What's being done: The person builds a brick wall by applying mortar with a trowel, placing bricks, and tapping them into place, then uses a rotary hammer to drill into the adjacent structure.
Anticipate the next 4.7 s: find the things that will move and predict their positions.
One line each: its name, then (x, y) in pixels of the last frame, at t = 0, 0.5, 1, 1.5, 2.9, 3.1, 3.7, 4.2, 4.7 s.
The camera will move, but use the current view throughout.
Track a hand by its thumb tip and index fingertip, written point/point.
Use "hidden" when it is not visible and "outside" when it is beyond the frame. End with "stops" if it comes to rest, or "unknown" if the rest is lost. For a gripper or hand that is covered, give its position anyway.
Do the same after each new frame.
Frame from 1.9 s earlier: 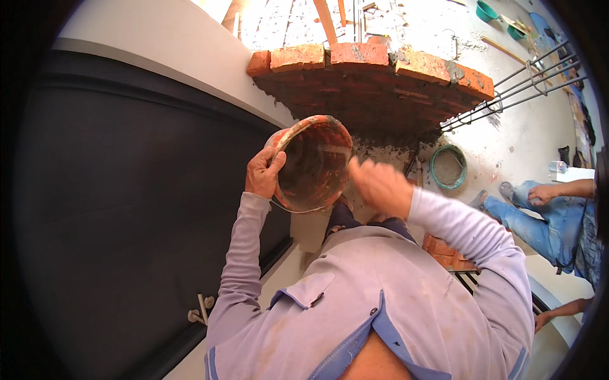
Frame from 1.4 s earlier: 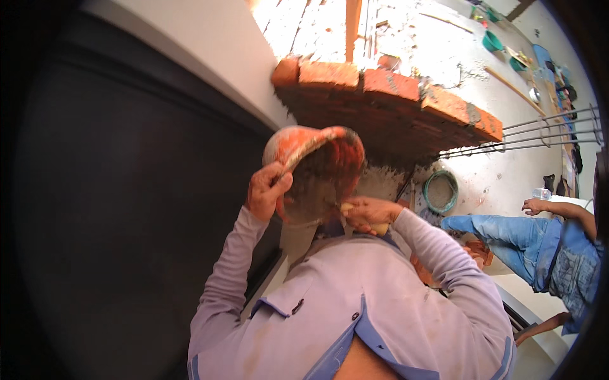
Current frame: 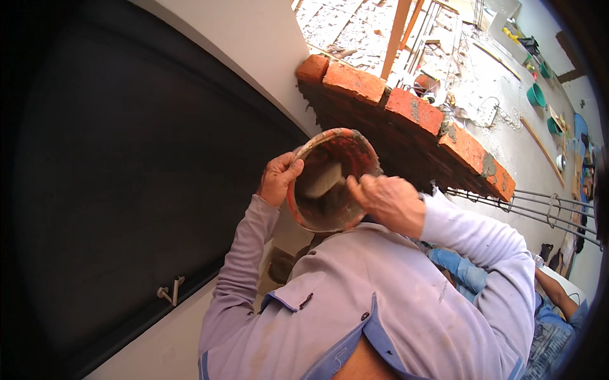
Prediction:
orange plastic mortar bucket: (332, 180) (349, 181) (339, 167) (331, 161) (323, 155) (321, 150) (314, 126) (317, 128) (313, 132)
steel trowel with wooden handle: (333, 178) (375, 193) (360, 198) (422, 121) (397, 113) (394, 117) (412, 65) (425, 78) (412, 117)
left hand: (303, 162)/(297, 174) (328, 166)/(322, 178) (312, 162)/(309, 177) (301, 155)/(299, 169) (309, 142)/(300, 150) (309, 134)/(295, 143) (292, 110)/(282, 126) (291, 112)/(282, 127) (293, 116)/(282, 129)
right hand: (373, 204)/(365, 186) (393, 212)/(397, 207) (390, 213)/(381, 214) (429, 167)/(426, 145) (387, 127)/(385, 134) (385, 139)/(388, 142) (431, 91)/(429, 83) (430, 107)/(435, 101) (403, 136)/(411, 139)

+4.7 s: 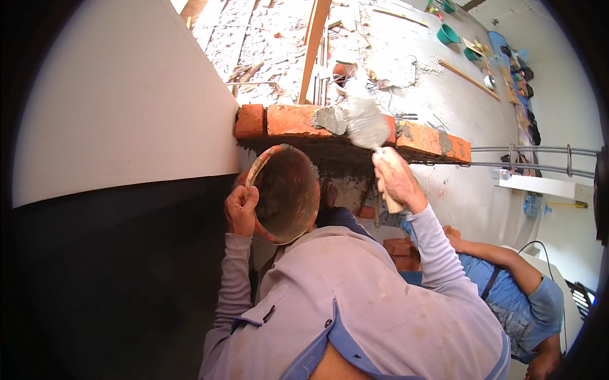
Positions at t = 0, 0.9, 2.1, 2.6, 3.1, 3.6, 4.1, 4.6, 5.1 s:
orange plastic mortar bucket: (282, 194) (277, 205) (358, 225) (412, 240) (415, 237) (358, 213) (334, 203) (329, 199) (320, 199)
steel trowel with wooden handle: (372, 139) (377, 104) (357, 224) (403, 230) (393, 245) (436, 186) (442, 161) (416, 167) (424, 164)
left hand: (253, 186)/(249, 204) (258, 195)/(247, 212) (342, 206)/(332, 221) (406, 228)/(392, 237) (404, 231)/(392, 242) (330, 209)/(329, 223) (311, 197)/(307, 208) (316, 191)/(304, 199) (308, 192)/(294, 200)
right hand: (371, 163)/(377, 160) (397, 135)/(394, 122) (370, 237)/(371, 227) (414, 244)/(415, 237) (406, 254)/(401, 250) (446, 213)/(441, 201) (437, 183)/(437, 178) (419, 180)/(415, 188) (432, 183)/(431, 184)

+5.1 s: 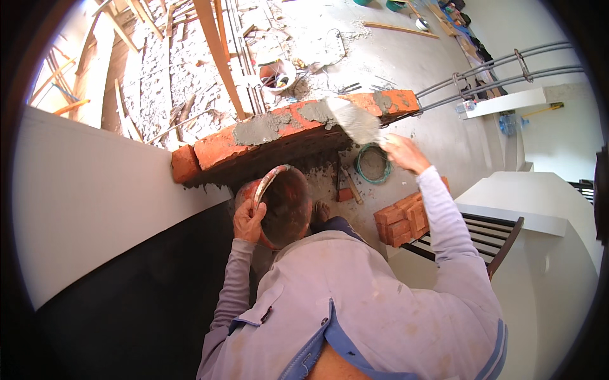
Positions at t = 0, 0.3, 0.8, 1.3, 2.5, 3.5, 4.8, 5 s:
orange plastic mortar bucket: (278, 206) (268, 207) (272, 206) (269, 220) (269, 229) (265, 248) (253, 257) (250, 265)
steel trowel with wooden handle: (367, 132) (360, 132) (342, 84) (339, 86) (267, 179) (296, 248) (182, 192) (182, 201)
left hand: (263, 204)/(255, 217) (253, 206)/(245, 219) (254, 213)/(248, 226) (251, 241)/(253, 256) (235, 247)/(249, 263) (242, 264)/(250, 275) (235, 272)/(241, 282) (231, 279)/(238, 290)
right hand: (382, 148)/(384, 149) (389, 145)/(389, 136) (365, 91)/(365, 91) (378, 88)/(361, 79) (317, 154)/(291, 158) (331, 236)/(316, 236) (197, 186)/(193, 203) (193, 195)/(190, 213)

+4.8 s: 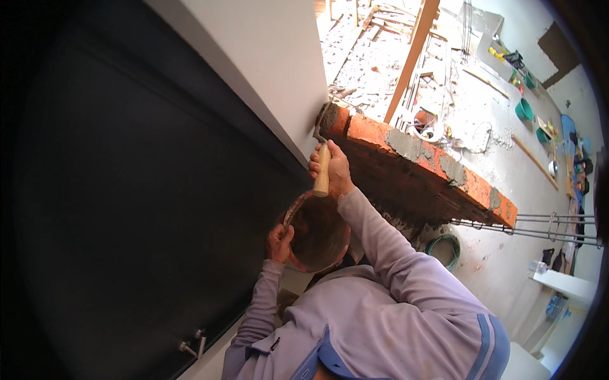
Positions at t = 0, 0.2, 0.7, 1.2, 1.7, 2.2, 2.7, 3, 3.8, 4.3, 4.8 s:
orange plastic mortar bucket: (316, 231) (309, 234) (306, 237) (307, 234) (305, 239) (304, 241) (304, 260) (311, 253) (357, 222) (357, 204) (328, 209)
steel trowel with wooden handle: (319, 136) (314, 141) (314, 136) (314, 141) (309, 141) (343, 163) (344, 167) (367, 184) (379, 194) (376, 223) (394, 123)
left hand: (292, 228)/(287, 239) (285, 229)/(280, 242) (280, 232)/(273, 245) (282, 229)/(274, 242) (279, 233)/(272, 246) (283, 241)/(276, 255) (282, 264)/(276, 279) (286, 252)/(281, 265) (351, 202)/(339, 212) (326, 205)/(326, 215) (301, 211)/(303, 218)
right hand: (332, 142)/(319, 150) (325, 145)/(311, 154) (325, 143)/(313, 151) (324, 149)/(312, 158) (320, 147)/(309, 156) (344, 187)/(349, 182) (341, 180)/(348, 180) (370, 207)/(379, 201) (404, 207)/(403, 198) (403, 228)/(401, 229) (414, 157)/(411, 141)

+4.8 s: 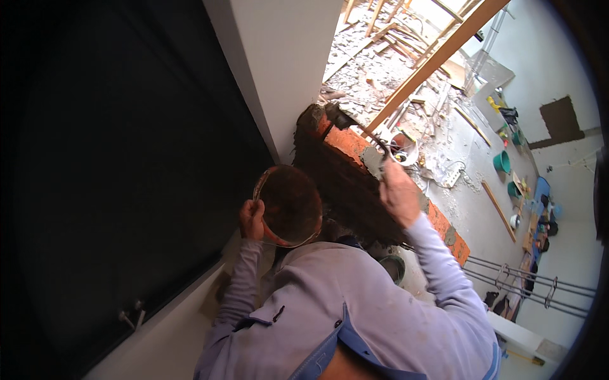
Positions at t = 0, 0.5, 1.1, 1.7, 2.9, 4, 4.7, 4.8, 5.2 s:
orange plastic mortar bucket: (287, 205) (285, 205) (270, 205) (276, 206) (258, 214) (276, 212) (299, 221) (291, 221) (266, 227)
steel trowel with wooden handle: (377, 142) (337, 141) (348, 144) (343, 165) (337, 167) (334, 218) (308, 244) (308, 243) (357, 188)
left hand: (261, 200)/(261, 208) (266, 193)/(261, 201) (251, 192)/(246, 200) (259, 191)/(250, 199) (242, 202)/(232, 210) (259, 193)/(252, 201) (283, 203)/(275, 212) (264, 209)/(259, 217) (244, 218)/(242, 227)
right hand: (386, 179)/(387, 164) (347, 147)/(339, 154) (356, 146)/(349, 154) (348, 170)/(344, 177) (332, 189)/(339, 190) (347, 246)/(352, 240) (324, 255)/(327, 246) (332, 253)/(334, 247) (379, 193)/(383, 204)

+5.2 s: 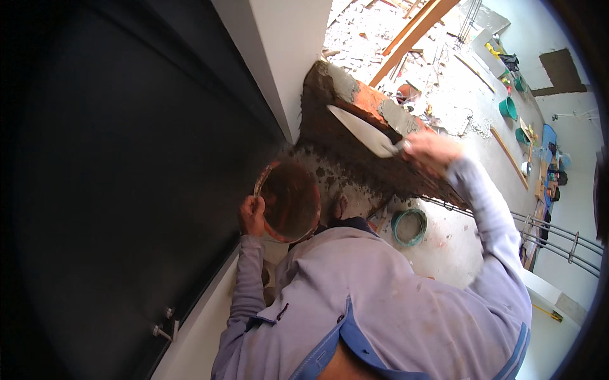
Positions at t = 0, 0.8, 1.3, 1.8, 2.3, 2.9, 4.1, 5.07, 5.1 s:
orange plastic mortar bucket: (286, 199) (277, 183) (295, 178) (318, 178) (322, 189) (334, 187) (326, 192) (337, 200) (337, 199)
steel trowel with wooden handle: (381, 144) (344, 141) (376, 231) (403, 228) (352, 192) (336, 197) (337, 184) (332, 221) (332, 221)
left hand: (261, 195)/(260, 205) (253, 170)/(249, 174) (277, 156)/(264, 163) (305, 152)/(288, 158) (314, 153)/(309, 161) (313, 150)/(306, 161) (307, 160)/(296, 170) (324, 179)/(317, 183) (322, 177)/(314, 182)
right hand: (406, 148)/(411, 159) (344, 164)/(351, 163) (367, 229)/(365, 231) (384, 233)/(387, 232) (346, 215)/(350, 210) (349, 226)/(349, 211) (347, 219)/(347, 198) (352, 252)/(342, 241) (352, 251)/(341, 240)

